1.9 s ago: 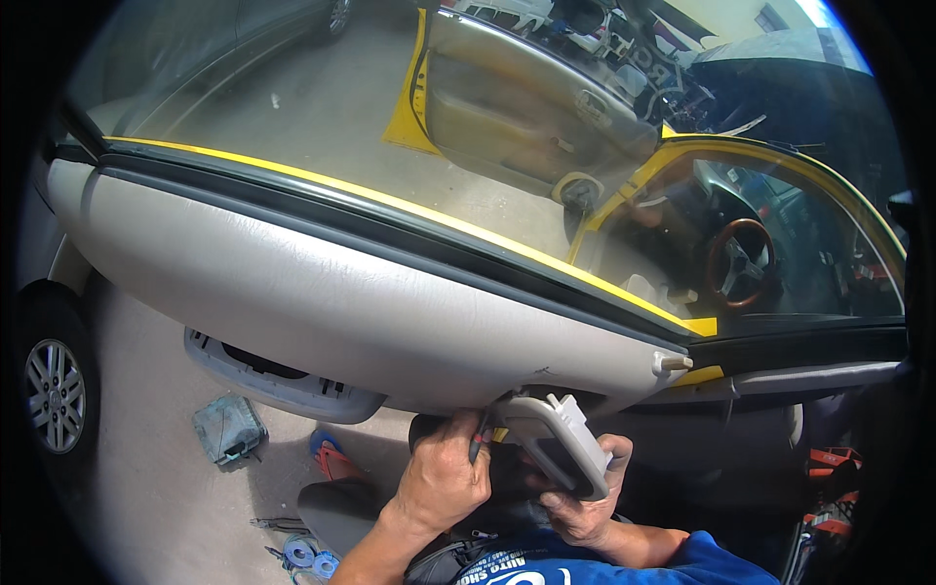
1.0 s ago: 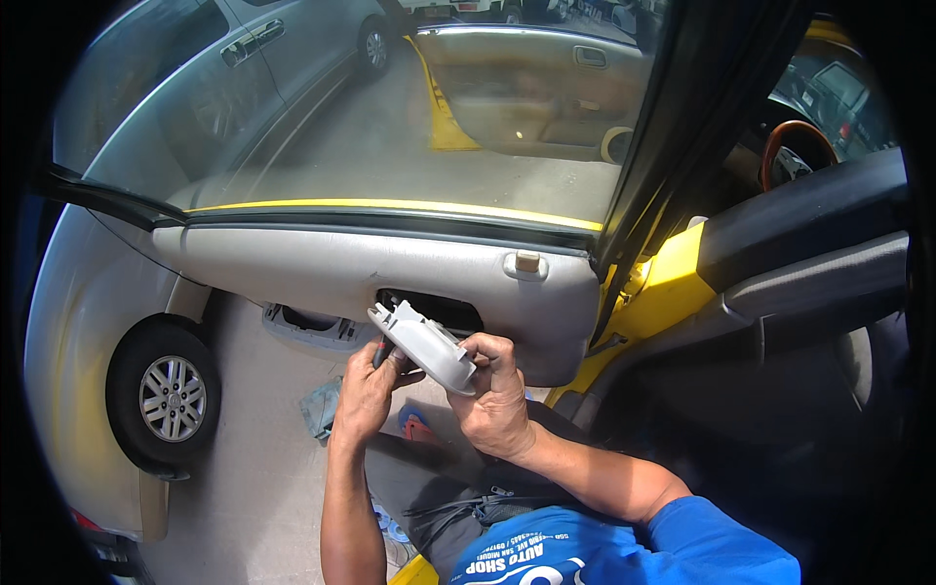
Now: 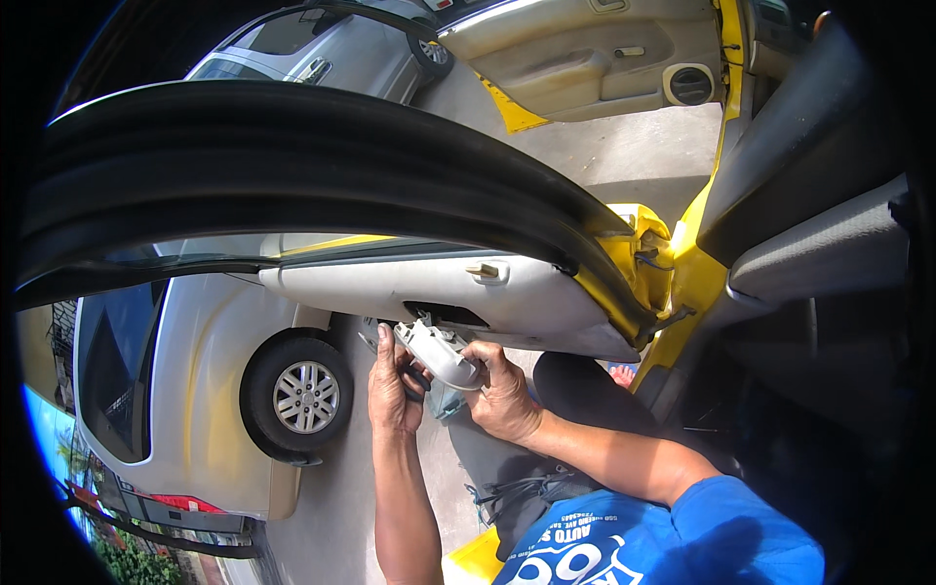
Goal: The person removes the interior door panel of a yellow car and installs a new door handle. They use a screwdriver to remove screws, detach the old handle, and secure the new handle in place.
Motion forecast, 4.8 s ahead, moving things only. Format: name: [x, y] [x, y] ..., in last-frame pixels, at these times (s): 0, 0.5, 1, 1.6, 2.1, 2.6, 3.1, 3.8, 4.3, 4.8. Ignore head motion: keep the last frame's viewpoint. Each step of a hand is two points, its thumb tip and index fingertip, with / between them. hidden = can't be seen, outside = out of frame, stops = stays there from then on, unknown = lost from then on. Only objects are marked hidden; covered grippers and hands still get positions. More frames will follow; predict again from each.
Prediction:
gray interior door handle: [440, 355] [448, 360] [450, 361] [410, 341] [434, 360] [435, 364] [422, 358] [411, 359] [413, 361] [434, 371]
small dark-handled screwdriver: [369, 345] [388, 335] [400, 350] [397, 348] [399, 344] [393, 336] [387, 314] [381, 312] [384, 316] [390, 341]
left hand: [380, 328]/[406, 343] [400, 326]/[414, 323] [414, 336]/[417, 327] [416, 337]/[412, 321] [418, 334]/[413, 320] [412, 333]/[413, 313] [393, 318]/[408, 310] [389, 314]/[402, 304] [393, 321]/[404, 307] [404, 338]/[414, 316]
right hand: [463, 385]/[464, 352] [467, 383]/[466, 349] [468, 384]/[467, 350] [433, 345]/[436, 318] [434, 326]/[434, 306] [429, 327]/[431, 307] [446, 342]/[420, 313] [434, 330]/[426, 310] stops

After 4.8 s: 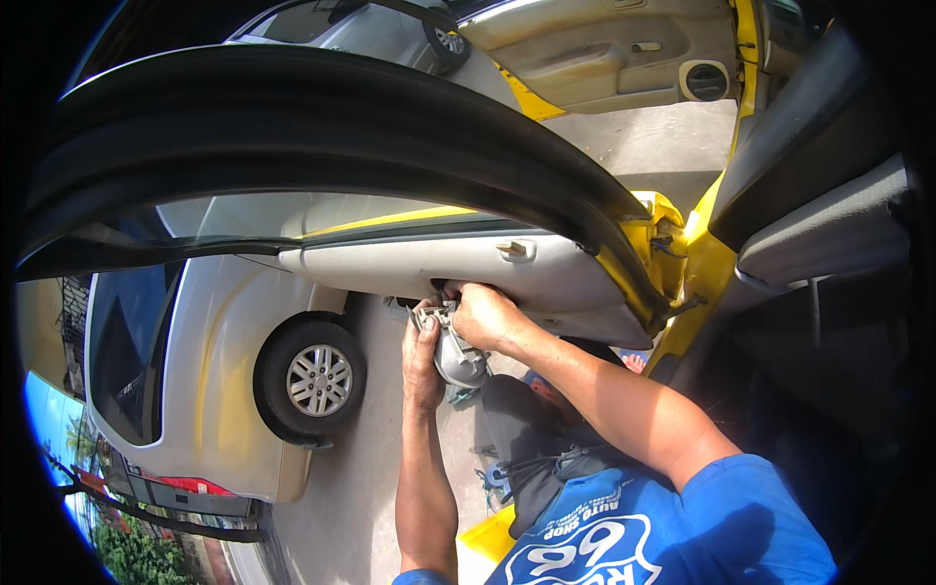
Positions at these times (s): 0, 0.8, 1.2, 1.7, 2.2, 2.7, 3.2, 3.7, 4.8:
gray interior door handle: [456, 350] [452, 346] [452, 340] [449, 338] [448, 337] [453, 340] [505, 425] [522, 465] hidden
small dark-handled screwdriver: [414, 319] [407, 311] [415, 303] [409, 303] [408, 302] [418, 298] hidden hidden hidden
cigarette: hidden hidden hidden hidden hidden hidden hidden [366, 580] [344, 529]
left hand: [429, 316]/[437, 296] [416, 314]/[436, 303] [419, 303]/[440, 294] [413, 303]/[433, 295] [413, 303]/[433, 293] [426, 298]/[445, 295] [468, 412]/[471, 405] [486, 457]/[504, 442] [507, 447]/[522, 428]
right hand: [454, 310]/[448, 294] [467, 308]/[455, 290] [464, 316]/[457, 306] [455, 312]/[453, 313] [465, 322]/[454, 314] [470, 316]/[455, 290] outside [373, 580]/[356, 577] [348, 536]/[343, 528]

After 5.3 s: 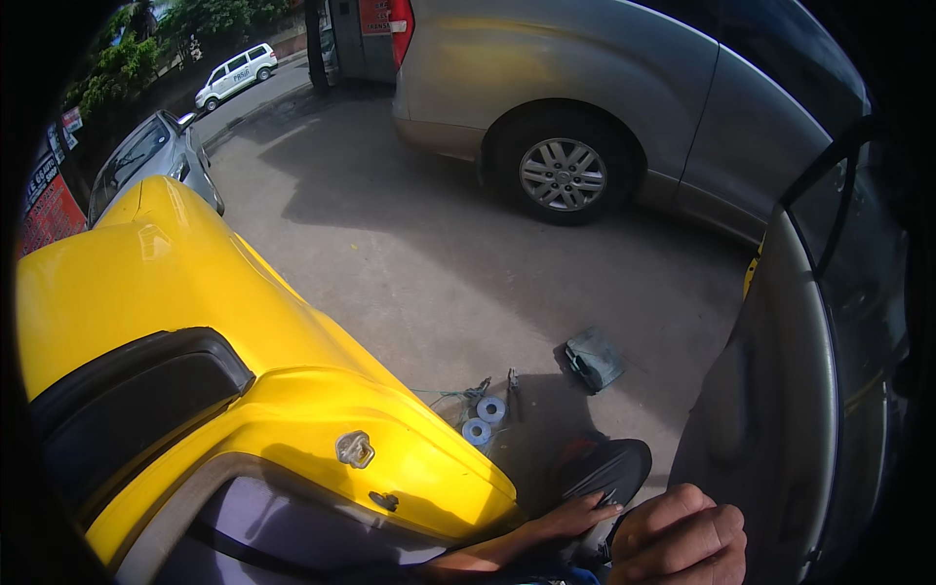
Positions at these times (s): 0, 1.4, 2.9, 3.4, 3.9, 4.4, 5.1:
gray interior door handle: hidden hidden [720, 509] [740, 492] [743, 503] [747, 512] [752, 503]
small dark-handled screwdriver: hidden hidden [753, 469] [774, 463] [774, 466] [770, 487] [781, 477]
left hand: [620, 508]/[603, 492] [613, 525]/[597, 523] [757, 478]/[748, 488] [779, 465]/[761, 485] [780, 471]/[755, 479] [777, 505]/[781, 478] [781, 496]/[779, 476]
right hand: outside [554, 425]/[563, 422] [784, 479]/[780, 489] [770, 504]/[774, 490] [766, 512]/[777, 489] [769, 509]/[776, 489] [749, 519]/[769, 505]

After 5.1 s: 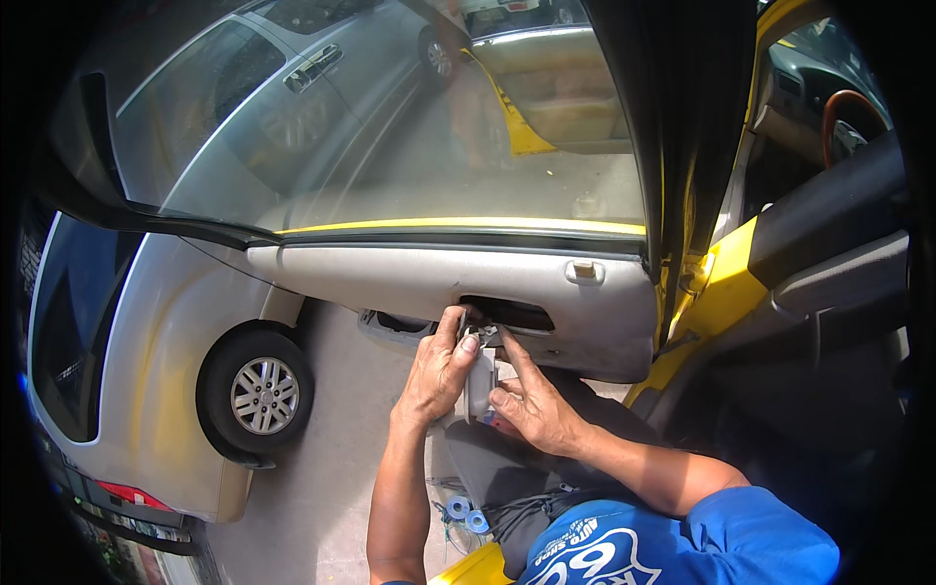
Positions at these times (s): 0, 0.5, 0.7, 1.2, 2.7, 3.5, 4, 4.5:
gray interior door handle: [481, 379] [484, 377] [487, 377] [489, 370] [481, 415] [708, 435] [520, 380] [499, 359]
small dark-handled screwdriver: [461, 326] [461, 327] [460, 328] hidden [479, 359] hidden hidden hidden
left hand: [479, 333]/[471, 312] [475, 336]/[470, 313] [477, 336]/[471, 313] [460, 322]/[462, 322] [461, 326]/[468, 318] [454, 317]/[467, 298] [454, 320]/[471, 299] [452, 333]/[466, 307]
right hand: [494, 392]/[507, 327] [502, 361]/[497, 328] [498, 363]/[502, 323] [485, 414]/[499, 346] [508, 440]/[485, 385] [717, 452]/[722, 415] [539, 413]/[539, 357] [514, 387]/[513, 343]

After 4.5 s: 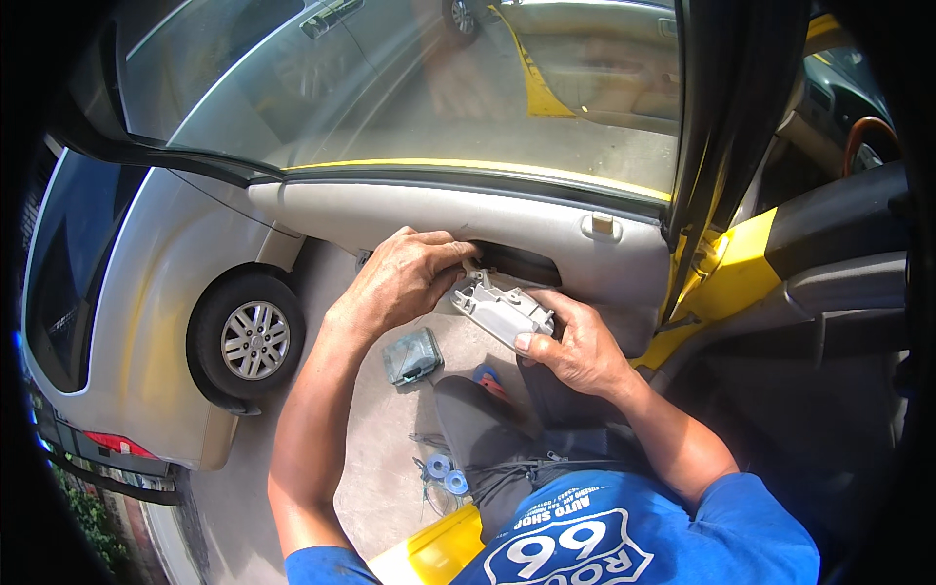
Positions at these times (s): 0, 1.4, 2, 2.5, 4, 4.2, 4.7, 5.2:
gray interior door handle: [503, 312] [470, 301] [462, 312] [472, 310] [449, 313] [450, 301] [443, 312] [428, 299]
left hand: [457, 280]/[474, 255] [430, 284]/[440, 259] [431, 254]/[441, 269] [431, 248]/[447, 271] [436, 232]/[443, 254] [437, 244]/[443, 258] [419, 250]/[436, 266] [414, 239]/[426, 247]
right hand: [517, 341]/[518, 297] [505, 321]/[472, 298] [478, 337]/[469, 301] [485, 331]/[471, 302] [469, 320]/[453, 259] [479, 323]/[452, 265] [515, 334]/[491, 305] [701, 440]/[704, 433]

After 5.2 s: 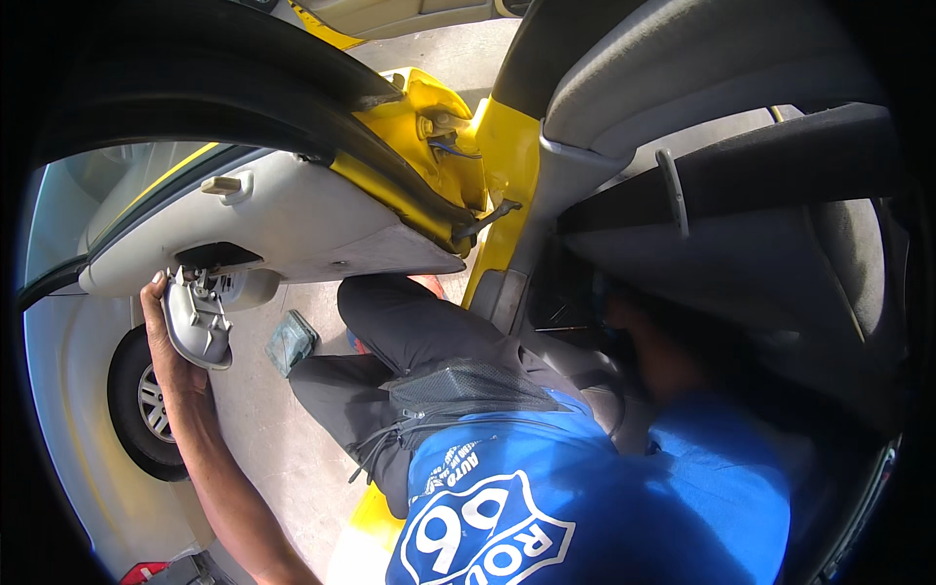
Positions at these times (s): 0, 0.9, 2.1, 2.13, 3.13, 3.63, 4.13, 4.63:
gray interior door handle: [197, 319] [219, 316] [219, 322] [220, 323] [217, 313] stops
small dark-handled screwdriver: hidden hidden [246, 299] [250, 299] [229, 279] stops
left hand: [156, 274]/[180, 270] [168, 276]/[201, 267] [175, 285]/[200, 283] [175, 285]/[199, 283] [171, 277]/[197, 274] stops
right hand: [604, 323]/[604, 313] [495, 304]/[496, 301] [256, 315]/[272, 331] [253, 315]/[270, 329] [246, 309]/[254, 314] [245, 310]/[256, 313] [260, 317]/[265, 312] [258, 317]/[262, 304]

